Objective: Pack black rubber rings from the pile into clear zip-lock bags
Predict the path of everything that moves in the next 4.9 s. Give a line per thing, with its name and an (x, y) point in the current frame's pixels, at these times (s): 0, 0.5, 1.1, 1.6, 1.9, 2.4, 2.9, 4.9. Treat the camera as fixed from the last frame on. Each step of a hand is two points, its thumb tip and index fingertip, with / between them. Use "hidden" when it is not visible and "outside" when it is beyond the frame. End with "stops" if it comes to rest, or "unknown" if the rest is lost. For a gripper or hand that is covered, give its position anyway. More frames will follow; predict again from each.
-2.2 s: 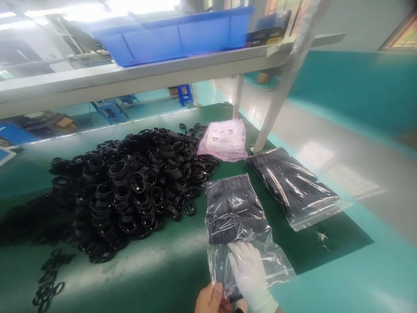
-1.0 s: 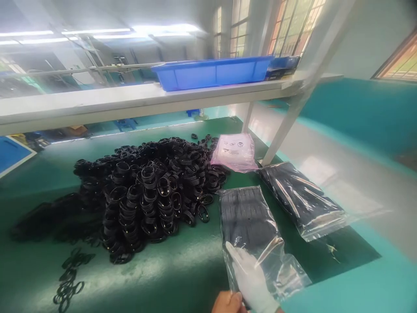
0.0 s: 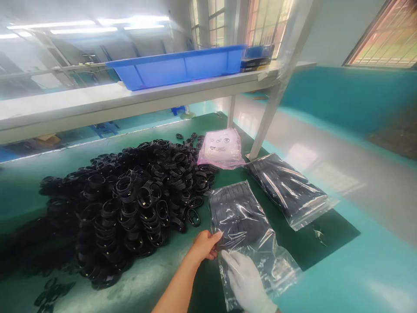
clear zip-lock bag partly filled with rings: (247, 237) (246, 235) (246, 231) (247, 231) (247, 234) (250, 233) (249, 234) (226, 249)
left hand: (219, 232)/(214, 241) (219, 229)/(214, 233) (238, 230)/(241, 223) (237, 230)/(239, 219) unknown
right hand: (234, 270)/(224, 252) (237, 267)/(230, 247) (247, 267)/(243, 244) (246, 263)/(247, 240) (245, 265)/(242, 244) (240, 265)/(234, 249) (245, 257)/(240, 246) (204, 272)/(205, 277)

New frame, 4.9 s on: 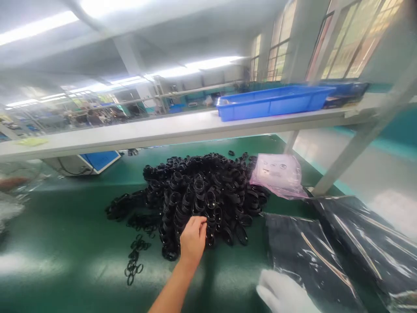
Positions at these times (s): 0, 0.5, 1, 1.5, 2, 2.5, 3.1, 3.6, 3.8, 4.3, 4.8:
stack of black rubber rings: hidden (205, 201) (231, 253) (230, 282) (234, 277) (228, 283) (229, 283) (225, 285) stops
small bunch of black rubber rings: hidden (195, 189) (192, 242) (197, 277) (197, 277) (197, 277) (203, 281) hidden hidden hidden hidden
left hand: (205, 225)/(208, 221) (189, 194)/(197, 194) (189, 251)/(192, 254) (186, 208)/(194, 203) (209, 259)/(204, 261) (226, 280)/(224, 281) (200, 286)/(207, 276) (222, 287)/(220, 280) (223, 286)/(219, 278) (182, 212)/(189, 207) (187, 256)/(192, 252)
right hand: (265, 283)/(264, 290) (208, 213)/(212, 192) (239, 267)/(229, 240) (241, 272)/(246, 262) (236, 290)/(235, 271) (231, 283)/(231, 270) (227, 288)/(233, 270) (226, 289)/(231, 271) (226, 290)/(231, 270) (225, 295)/(229, 276) (226, 295)/(229, 275)

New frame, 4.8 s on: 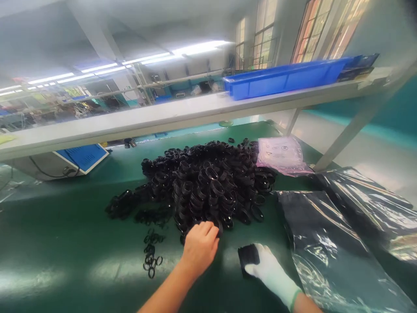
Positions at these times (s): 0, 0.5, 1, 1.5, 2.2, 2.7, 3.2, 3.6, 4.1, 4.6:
stack of black rubber rings: (249, 258) (247, 259) (244, 262) (243, 258) (244, 261) (242, 260) (243, 258) (239, 257) (238, 253) (271, 256)
left hand: (214, 238)/(217, 233) (240, 250)/(236, 258) (217, 232)/(216, 234) (193, 205)/(192, 202) (236, 247)/(231, 258) (232, 284)/(231, 246) (233, 279)/(231, 246) (231, 275)/(231, 247) (227, 271)/(230, 246) (310, 297)/(311, 274)
right hand: (253, 268)/(251, 250) (252, 266)/(252, 254) (244, 267)/(251, 250) (243, 266)/(252, 246) (244, 265)/(256, 245) (241, 265)/(257, 244) unknown

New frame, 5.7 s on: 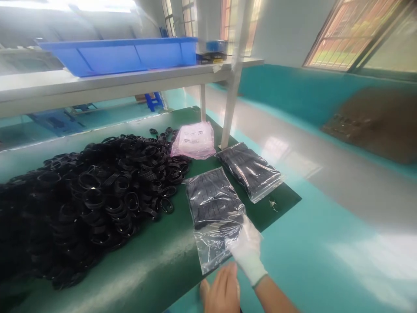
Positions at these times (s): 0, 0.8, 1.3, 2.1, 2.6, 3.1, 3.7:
clear zip-lock bag partly filled with rings: (214, 216) (215, 213) (222, 210) (217, 210) stops
stack of black rubber rings: (229, 231) (233, 233) (244, 231) (240, 235) (237, 234) (236, 233) (235, 238)
left hand: (227, 277)/(230, 259) (225, 245)/(221, 232) (237, 239)/(234, 224) (229, 237)/(223, 225) (228, 236)/(223, 225) (228, 234)/(222, 224) (227, 251)/(218, 231)
right hand: (231, 238)/(244, 216) (244, 246)/(247, 221) (255, 245)/(259, 223) (249, 254)/(242, 235) (242, 246)/(239, 227) (246, 242)/(229, 224) (245, 247)/(230, 223)

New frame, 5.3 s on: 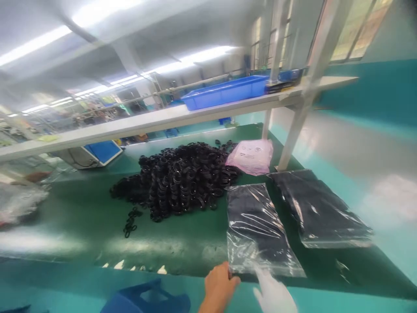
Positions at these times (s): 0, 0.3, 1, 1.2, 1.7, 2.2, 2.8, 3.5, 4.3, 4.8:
stack of black rubber rings: hidden hidden (208, 207) (201, 214) (187, 218) (184, 222) (184, 223) (204, 227) stops
left hand: (231, 275)/(229, 276) (192, 230)/(197, 227) (188, 220)/(192, 215) (187, 216)/(196, 204) (189, 224)/(187, 228) (179, 217)/(185, 214) (182, 219)/(189, 217) (185, 226)/(196, 218) (182, 231)/(191, 222) (188, 237)/(199, 229)

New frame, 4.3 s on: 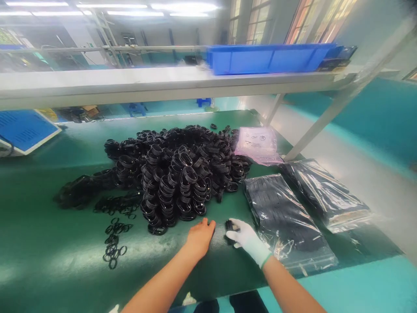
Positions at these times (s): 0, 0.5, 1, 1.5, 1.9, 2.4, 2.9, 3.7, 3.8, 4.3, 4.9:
stack of black rubber rings: (230, 231) (230, 232) (226, 233) (227, 233) (227, 234) (225, 233) (225, 232) (223, 234) (223, 235) (221, 236) (219, 235)
left hand: (207, 242)/(214, 228) (216, 247)/(225, 233) (224, 251)/(222, 221) (217, 236)/(216, 215) (184, 179)/(189, 179) (224, 231)/(219, 235) (226, 230)/(219, 236) (198, 203)/(196, 205) (206, 216)/(201, 221) (215, 225)/(213, 236) (168, 186)/(175, 183)
right hand: (228, 233)/(230, 220) (227, 234)/(229, 221) (229, 234)/(229, 221) (227, 236)/(229, 221) (227, 237)/(229, 222) (227, 235)/(229, 221) (224, 238)/(227, 225) (223, 239)/(227, 223) (223, 240)/(226, 224) (219, 241)/(228, 225) (218, 243)/(226, 226)

